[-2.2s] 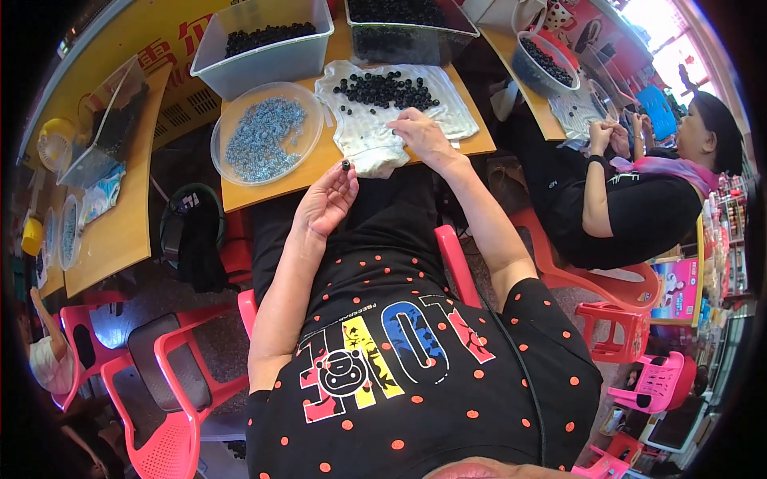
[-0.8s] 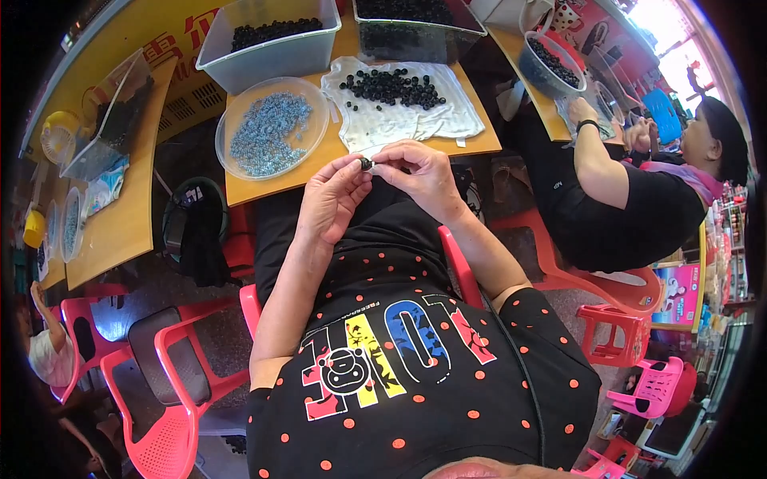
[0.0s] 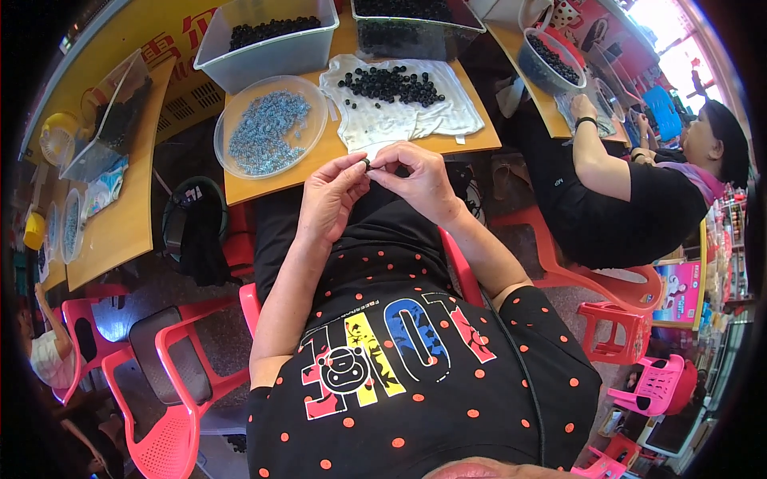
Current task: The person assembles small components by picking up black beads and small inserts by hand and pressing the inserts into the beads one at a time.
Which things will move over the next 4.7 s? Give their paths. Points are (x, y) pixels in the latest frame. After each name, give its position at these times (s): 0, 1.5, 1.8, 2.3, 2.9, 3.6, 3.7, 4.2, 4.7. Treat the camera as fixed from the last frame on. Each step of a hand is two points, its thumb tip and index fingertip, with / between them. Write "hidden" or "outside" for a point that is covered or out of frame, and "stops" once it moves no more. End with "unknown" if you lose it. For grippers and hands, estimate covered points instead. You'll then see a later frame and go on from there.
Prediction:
black bead: hidden hidden (376, 106) (354, 161) (353, 165) (360, 170) (361, 176) (356, 168) (353, 165)
left hand: (356, 165)/(360, 155) (334, 73)/(333, 69) (342, 124)/(346, 119) (348, 161)/(350, 151) (345, 166)/(351, 158) (350, 171)/(358, 162) (354, 175)/(363, 167) (346, 170)/(354, 162) (343, 167)/(349, 159)
right hand: (377, 175)/(377, 164) (374, 94)/(366, 90) (380, 110)/(378, 103) (377, 134)/(371, 129) (372, 143)/(374, 137) (366, 173)/(369, 164) (366, 178)/(367, 168) (378, 105)/(378, 101) (371, 164)/(365, 150)

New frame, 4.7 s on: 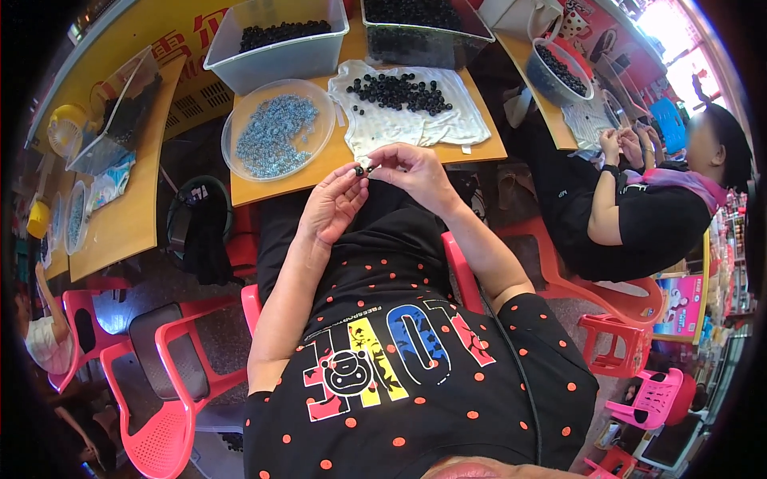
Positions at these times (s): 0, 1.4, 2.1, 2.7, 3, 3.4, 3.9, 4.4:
black bead: (360, 171) (364, 179) (373, 203) (369, 203) (357, 162) hidden hidden hidden
black bead: hidden hidden hidden hidden hidden hidden (357, 124) (361, 175)
left hand: (349, 173)/(356, 165) (354, 176)/(359, 171) (368, 200)/(374, 175) (367, 204)/(373, 180) (345, 155)/(348, 144) (293, 20)/(282, 21) (336, 132)/(345, 134) (352, 176)/(354, 167)
right hand: (377, 171)/(372, 157) (371, 186)/(368, 168) (379, 218)/(371, 199) (373, 214)/(368, 201) (382, 164)/(373, 150) (355, 92)/(350, 87) (362, 128)/(353, 102) (380, 132)/(374, 122)

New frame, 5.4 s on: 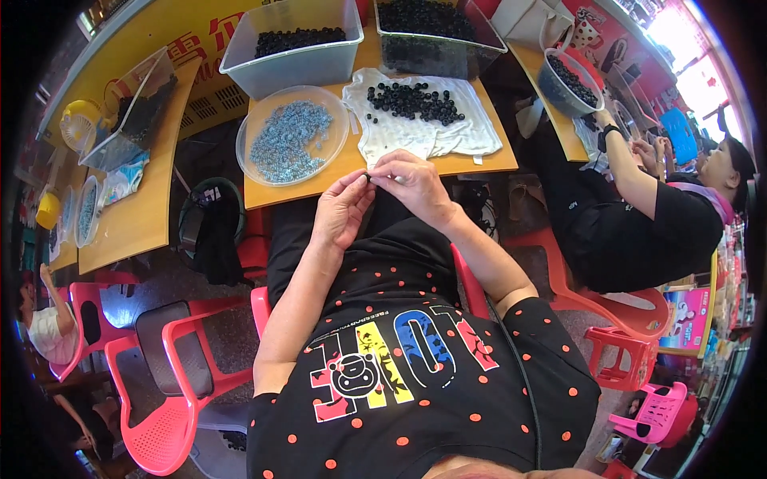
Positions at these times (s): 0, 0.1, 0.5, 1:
right hand: (379, 180)/(375, 173) (378, 185)/(373, 178) (382, 122)/(380, 115) (383, 151)/(376, 139)

